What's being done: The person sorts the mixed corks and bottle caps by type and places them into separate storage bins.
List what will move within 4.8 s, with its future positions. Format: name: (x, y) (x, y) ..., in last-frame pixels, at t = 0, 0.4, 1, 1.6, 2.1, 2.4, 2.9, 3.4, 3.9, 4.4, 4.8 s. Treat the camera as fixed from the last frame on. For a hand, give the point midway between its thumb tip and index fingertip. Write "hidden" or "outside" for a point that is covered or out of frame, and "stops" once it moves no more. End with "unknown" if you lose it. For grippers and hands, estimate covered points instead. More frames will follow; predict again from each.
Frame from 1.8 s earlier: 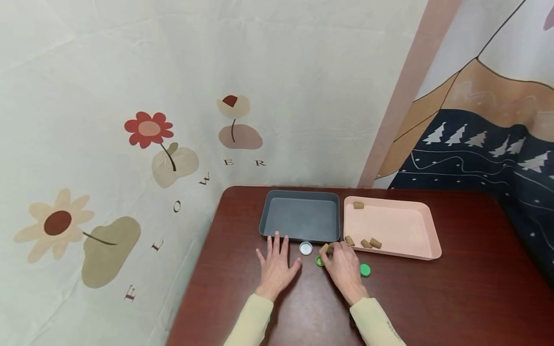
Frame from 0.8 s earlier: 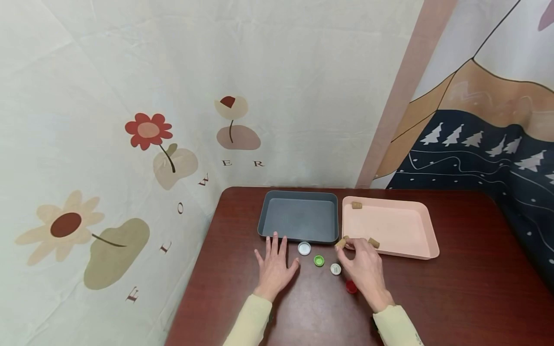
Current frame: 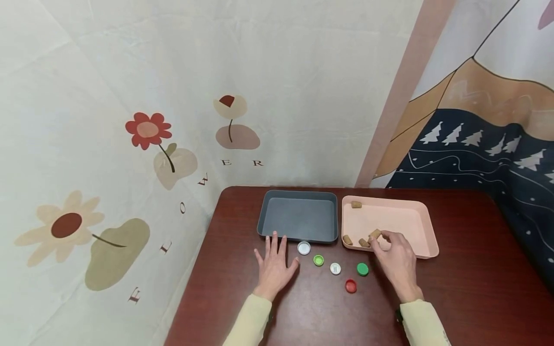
brown cork: (375, 235) (389, 228) (387, 230) (388, 230) (391, 235) (427, 244) stops
right hand: (371, 237) (385, 230) (385, 233) (384, 234) (379, 233) (366, 235) (343, 241) (327, 246) (324, 248) stops

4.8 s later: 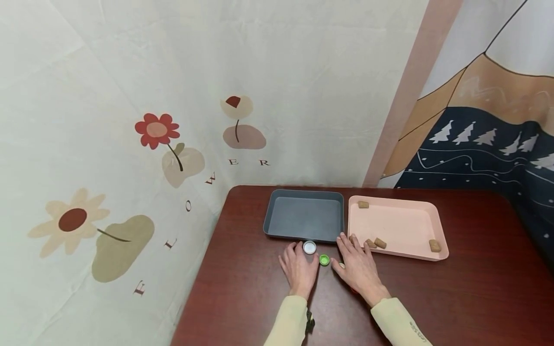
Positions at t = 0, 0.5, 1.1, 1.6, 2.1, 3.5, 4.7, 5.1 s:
large white bottle cap: (310, 247) (311, 248) (307, 247) (301, 245) (298, 232) (308, 227) stops
left hand: (301, 249) (301, 251) (299, 250) (291, 247) (289, 233) (299, 227) (303, 240) (306, 249)

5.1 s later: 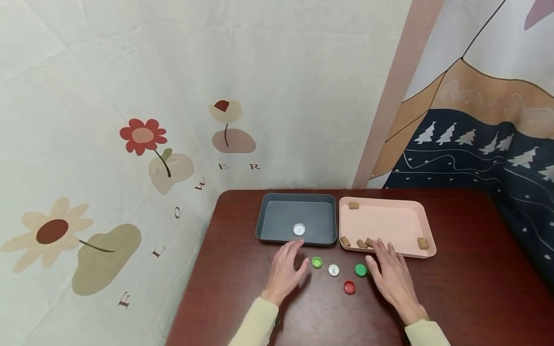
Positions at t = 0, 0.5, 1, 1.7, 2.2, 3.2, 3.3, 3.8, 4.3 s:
lime green bottle cap: (317, 262) (317, 262) (317, 262) (319, 264) (319, 264) (303, 245) (299, 239) (288, 224) (289, 221)
left hand: (298, 251) (307, 260) (313, 265) (312, 265) (311, 266) (297, 245) (294, 240) (283, 224) (282, 221)

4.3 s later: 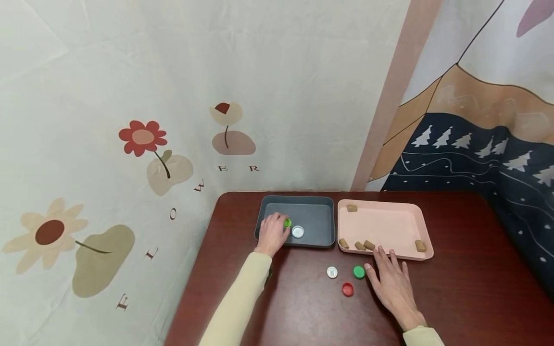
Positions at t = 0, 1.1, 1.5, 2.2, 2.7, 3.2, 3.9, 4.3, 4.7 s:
left hand: (280, 223) (282, 225) (286, 216) (297, 224) (308, 239) (324, 262) (331, 274) stops

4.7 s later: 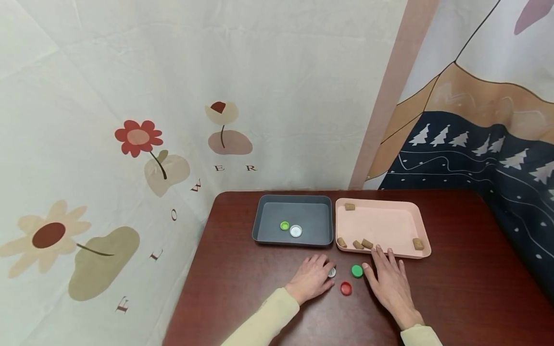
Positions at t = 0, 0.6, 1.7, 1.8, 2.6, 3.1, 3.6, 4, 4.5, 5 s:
small white bottle cap with printed mark: (332, 272) (330, 271) (310, 256) (308, 255) (285, 239) (277, 223) stops
left hand: (326, 274) (323, 273) (304, 257) (303, 256) (280, 238) (270, 223) (269, 223) (269, 227) (277, 224) (288, 233)

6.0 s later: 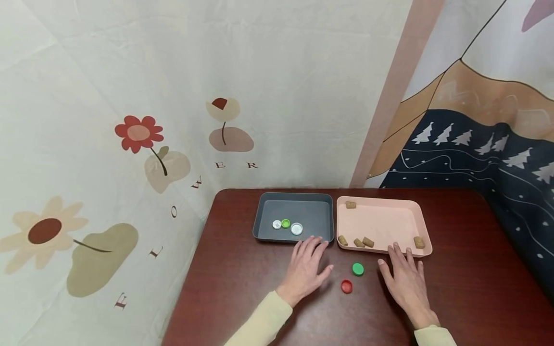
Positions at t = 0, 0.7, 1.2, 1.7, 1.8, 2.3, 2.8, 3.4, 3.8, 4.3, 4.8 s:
red bottle cap: (346, 286) (346, 286) (346, 286) hidden hidden hidden (340, 281) (318, 250) (305, 234) (306, 223) (310, 223)
left hand: (322, 256) (343, 282) (346, 291) (344, 292) (344, 291) (342, 289) (333, 281) (312, 251) (300, 235) (301, 223) (304, 223)

